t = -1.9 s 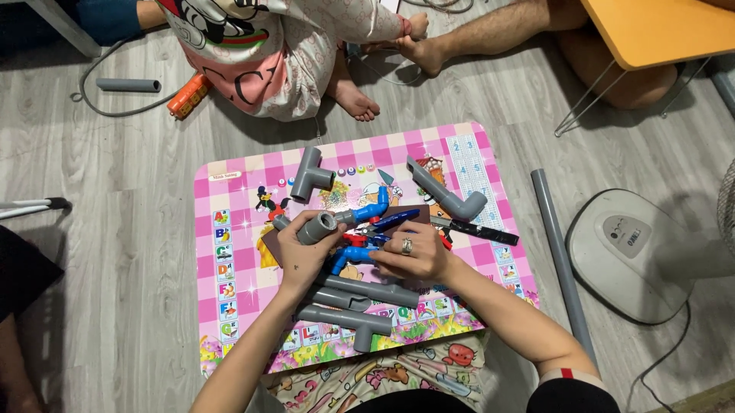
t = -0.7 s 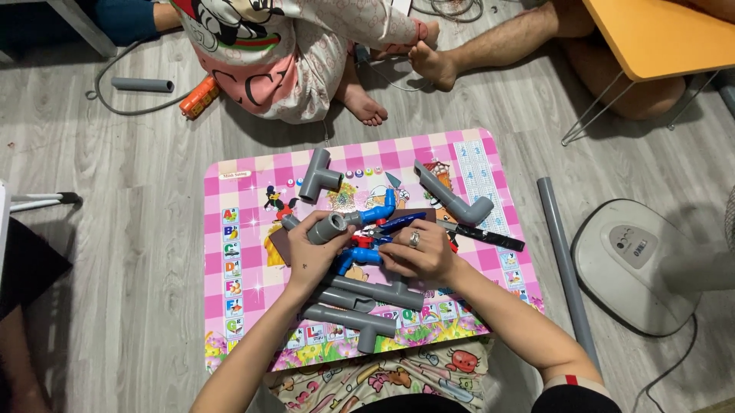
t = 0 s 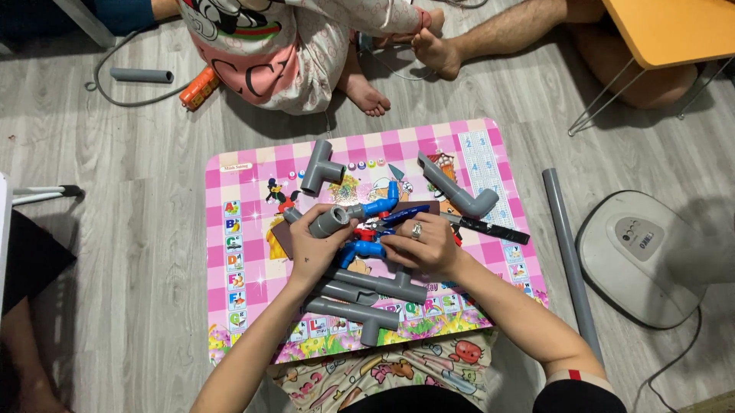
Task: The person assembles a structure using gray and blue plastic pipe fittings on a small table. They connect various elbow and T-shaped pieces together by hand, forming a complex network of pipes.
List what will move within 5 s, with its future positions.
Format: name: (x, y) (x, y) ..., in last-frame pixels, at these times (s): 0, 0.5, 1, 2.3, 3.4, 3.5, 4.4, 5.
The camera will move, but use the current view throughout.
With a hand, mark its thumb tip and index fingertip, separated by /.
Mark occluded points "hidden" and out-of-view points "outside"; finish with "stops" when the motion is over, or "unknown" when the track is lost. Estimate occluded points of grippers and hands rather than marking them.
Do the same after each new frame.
gray pipe with threaded socket: (330, 223) (330, 223) (330, 221) (334, 223) (336, 219) (336, 220) (315, 218) (329, 221)
blue-handled cutting pliers: (402, 217) (402, 217) (402, 217) (402, 217) (402, 217) (402, 217) (377, 235) (379, 236)
left hand: (354, 221)/(344, 209) (355, 221)/(344, 208) (354, 223)/(345, 210) (357, 224)/(347, 211) (361, 225)/(352, 212) (363, 226)/(352, 213) (324, 230)/(324, 202) (343, 228)/(330, 200)
right hand: (383, 241)/(385, 240) (382, 242)/(391, 245) (379, 242)/(383, 242) (384, 240)/(393, 248) (427, 246)/(424, 241) (454, 146)/(472, 129) (376, 239)/(384, 229) (380, 239)/(389, 230)

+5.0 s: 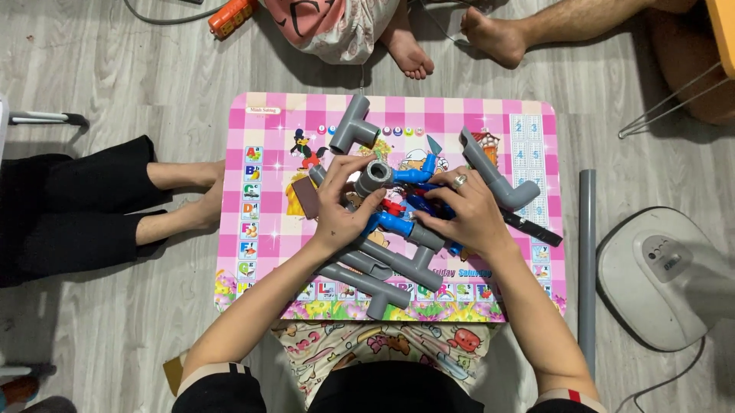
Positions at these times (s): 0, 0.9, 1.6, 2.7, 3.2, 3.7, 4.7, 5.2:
gray pipe with threaded socket: (372, 178) (390, 194) (390, 194) (395, 199) (392, 200) (383, 215) (385, 219) (385, 221)
blue-handled cutting pliers: (423, 203) (430, 207) (427, 205) (426, 206) (423, 208) (417, 221) stops
left hand: (385, 188)/(376, 155) (395, 197)/(392, 179) (387, 195)/(395, 177) (390, 197)/(397, 181) (389, 201)/(396, 183) (395, 206)/(380, 205) (395, 203)/(381, 207) (386, 230)/(382, 220)
right hand: (418, 205)/(430, 197) (426, 210)/(422, 175) (422, 208)/(421, 181) (418, 207)/(422, 181) (417, 210)/(425, 191) (412, 223)/(414, 199) (412, 224)/(412, 200) (415, 228)/(417, 202)

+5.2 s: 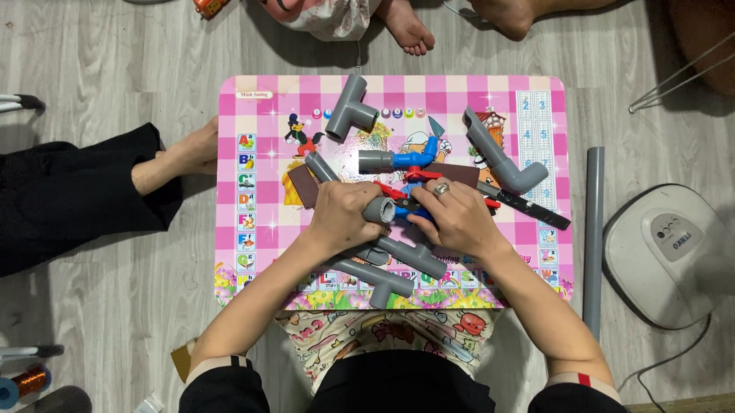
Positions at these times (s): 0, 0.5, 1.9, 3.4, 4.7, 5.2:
left hand: (379, 219)/(375, 209) (382, 219)/(377, 212) (385, 190)/(372, 200) (386, 190)/(370, 193) (387, 186)/(374, 196) (382, 220)/(374, 215)

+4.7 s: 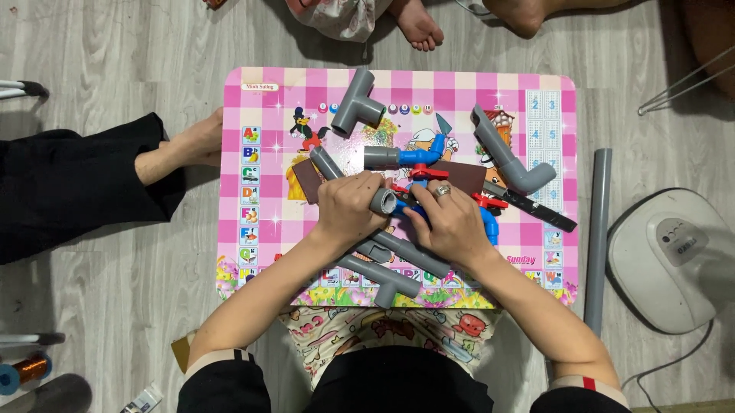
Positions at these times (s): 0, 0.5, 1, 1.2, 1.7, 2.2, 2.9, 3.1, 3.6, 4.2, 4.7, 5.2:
left hand: (392, 183)/(379, 192) (386, 216)/(378, 212) (394, 209)/(382, 196) (397, 203)/(382, 195) (388, 217)/(380, 218) (396, 201)/(383, 201) (395, 201)/(383, 202) (393, 203)/(381, 202) (390, 195)/(377, 197) (387, 219)/(380, 213) (389, 204)/(381, 200) (392, 213)/(380, 206)

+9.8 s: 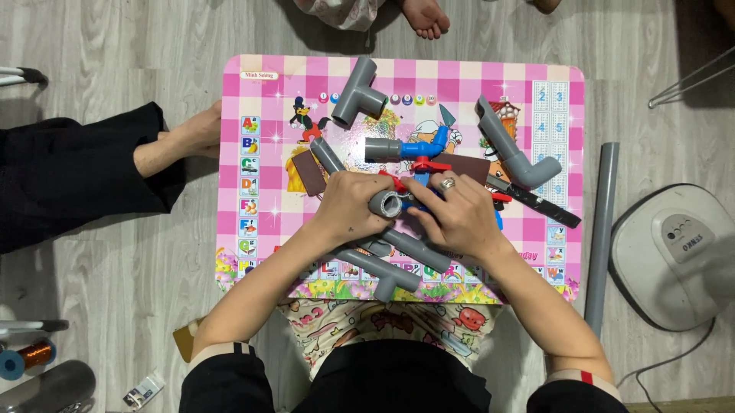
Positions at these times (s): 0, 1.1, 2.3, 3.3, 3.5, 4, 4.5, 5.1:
gray pipe with threaded socket: (385, 204) (385, 204) (396, 205) (379, 193) (365, 183) (351, 166) (359, 174) (363, 178)
blue-handled cutting pliers: (415, 203) (414, 204) (428, 220) (418, 199) (421, 195) stops
left hand: (395, 209)/(389, 198) (389, 209)/(388, 191) (389, 189)/(408, 218) (409, 191)/(411, 179) (401, 184)/(403, 177) (390, 176)/(387, 167) (401, 185)/(397, 169) (404, 189)/(397, 174)
right hand: (410, 210)/(405, 181) (410, 208)/(406, 183) (428, 228)/(413, 203) (416, 200)/(410, 178) (418, 200)/(416, 177) (418, 200)/(418, 178) (412, 199)/(411, 176) (417, 199)/(413, 170)

